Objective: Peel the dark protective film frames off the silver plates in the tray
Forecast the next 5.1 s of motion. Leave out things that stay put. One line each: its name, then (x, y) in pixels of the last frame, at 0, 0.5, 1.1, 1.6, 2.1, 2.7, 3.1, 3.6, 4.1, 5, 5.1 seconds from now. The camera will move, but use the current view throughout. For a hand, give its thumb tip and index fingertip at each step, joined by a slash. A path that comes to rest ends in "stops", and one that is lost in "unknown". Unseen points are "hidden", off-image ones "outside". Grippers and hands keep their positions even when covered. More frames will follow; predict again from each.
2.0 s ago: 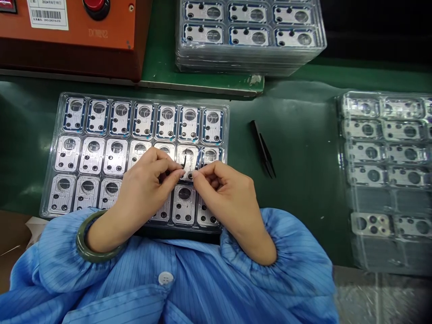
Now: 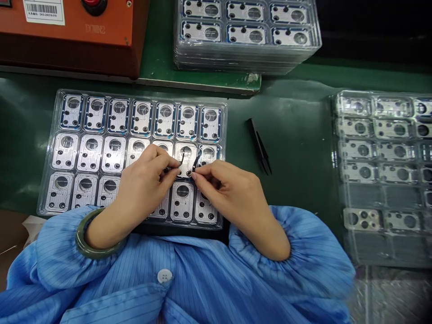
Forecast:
silver plate with holes: (186, 158) (186, 158) (186, 158) (197, 153) (196, 156) (191, 158) (186, 164) (183, 167) (178, 168) (174, 172) (174, 173)
dark film frame: (188, 167) (188, 167) (186, 165) (198, 160) (197, 166) (192, 166) (188, 167) (185, 169) (180, 171) (177, 175) (177, 176)
left hand: (174, 169)/(176, 167) (174, 169)/(177, 167) (173, 171)/(174, 164) (176, 171)/(183, 164) (188, 174)/(193, 158) (186, 173)/(188, 167) (178, 167)/(182, 169) (174, 167)/(180, 158) (167, 162)/(173, 153) (157, 157)/(166, 155) (159, 157)/(167, 155)
right hand: (199, 174)/(195, 179) (199, 173)/(196, 179) (192, 174)/(197, 177) (206, 174)/(209, 173) (203, 178)/(211, 177) (198, 179)/(202, 180) (193, 181)/(195, 183) (189, 184)/(192, 186) (187, 187)/(189, 190) (193, 196)/(184, 192) (194, 194)/(183, 190)

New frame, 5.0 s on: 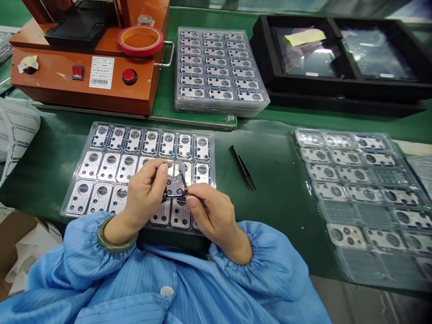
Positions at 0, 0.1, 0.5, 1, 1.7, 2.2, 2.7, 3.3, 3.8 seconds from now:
silver plate with holes: (175, 180) (175, 181) (177, 182) (173, 181) (178, 184) (178, 198) (179, 197) (175, 179) (181, 173)
dark film frame: (178, 184) (177, 185) (179, 186) (175, 184) (179, 187) (179, 201) (180, 200) (177, 182) (181, 176)
left hand: (164, 167)/(170, 167) (165, 167)/(171, 167) (168, 168)/(172, 172) (164, 165)/(170, 168) (171, 171)/(175, 173) (177, 179)/(177, 185) (171, 184)/(177, 185) (167, 164)/(167, 164) (155, 157)/(158, 151)
right hand: (190, 198)/(183, 195) (191, 197)/(183, 194) (195, 200)/(186, 184) (188, 192)/(185, 195) (186, 187)/(186, 197) (181, 191)/(185, 200) (182, 191)/(186, 198) (183, 189)/(182, 197) (191, 180)/(190, 181)

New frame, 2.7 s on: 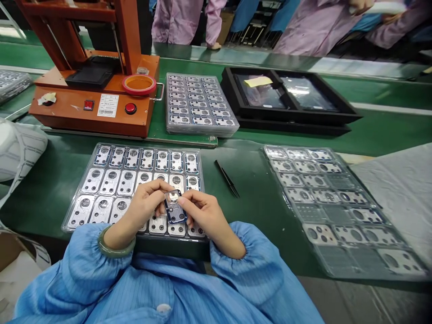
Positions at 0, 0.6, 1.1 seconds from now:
silver plate with holes: (174, 206) (170, 190) (175, 185)
dark film frame: (175, 209) (172, 192) (175, 187)
left hand: (167, 194)/(172, 194) (163, 176)/(163, 177) (153, 170)/(155, 166)
right hand: (177, 198)/(180, 206) (177, 196)/(177, 206) (183, 190)/(183, 192)

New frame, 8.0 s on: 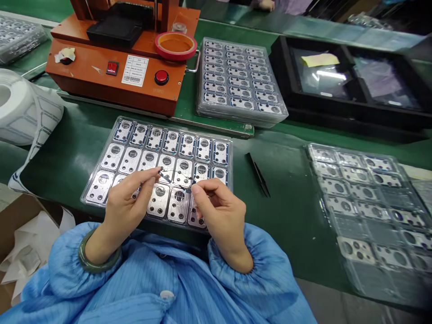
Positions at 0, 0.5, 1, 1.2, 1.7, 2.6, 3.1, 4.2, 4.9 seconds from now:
dark film frame: (175, 182) (194, 174) (188, 176) (190, 174) (186, 174) (186, 174) (186, 174) (186, 174) (192, 171)
left hand: (152, 183)/(159, 172) (156, 172)/(155, 157) (175, 173)/(173, 178) (177, 172)/(175, 176) (178, 175)/(176, 178) (178, 173)/(177, 177) (177, 174)/(176, 177) (176, 176)/(176, 176) (185, 177)/(183, 171)
right hand: (193, 186)/(193, 193) (200, 181)/(199, 187) (194, 182)/(194, 190) (198, 180)/(198, 188) (193, 179)/(193, 186) (192, 178)/(192, 184) (192, 179)/(189, 184) (191, 181)/(192, 181) (198, 182)/(199, 182)

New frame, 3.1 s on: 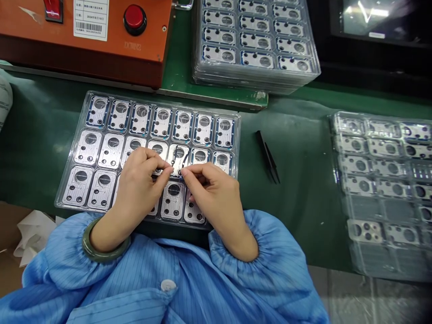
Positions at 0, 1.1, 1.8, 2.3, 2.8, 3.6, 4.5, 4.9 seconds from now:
silver plate with holes: (178, 159) (178, 159) (183, 160) (176, 168) (170, 174) (167, 176) (161, 187) (162, 189)
dark film frame: (178, 165) (178, 164) (185, 164) (177, 171) (171, 178) (168, 181) (163, 192) (163, 192)
left hand: (168, 166)/(168, 168) (167, 168)/(167, 168) (175, 174)/(173, 165) (166, 169)/(165, 169) (160, 170)/(165, 169) (154, 163)/(161, 167) (152, 166)/(149, 181) (154, 174)/(159, 180)
right hand: (186, 171)/(182, 176) (186, 173)/(186, 172) (192, 178)/(193, 178) (186, 182)/(186, 183) (179, 188)/(182, 190) (183, 198)/(181, 188) (174, 202)/(177, 206) (174, 198)/(176, 204)

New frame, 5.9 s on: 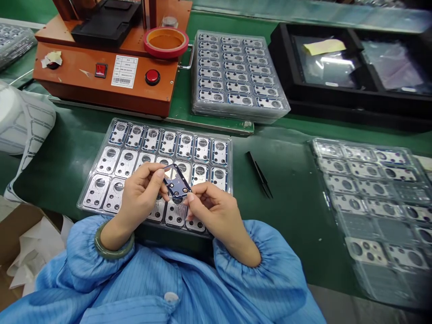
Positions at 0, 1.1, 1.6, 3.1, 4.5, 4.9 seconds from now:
silver plate with holes: (176, 184) (172, 181) (172, 178) (178, 187) (180, 173) (181, 172)
dark film frame: (178, 186) hidden hidden (179, 187) (180, 176) (181, 175)
left hand: (166, 170)/(167, 171) (176, 187)/(181, 157) (178, 192)/(176, 155) (186, 193)/(187, 171) (183, 181)/(181, 158) (172, 177)/(180, 171)
right hand: (186, 195)/(189, 199) (178, 206)/(170, 200) (178, 204)/(174, 200) (191, 186)/(190, 193) (200, 178)/(193, 178) (198, 179)/(191, 179)

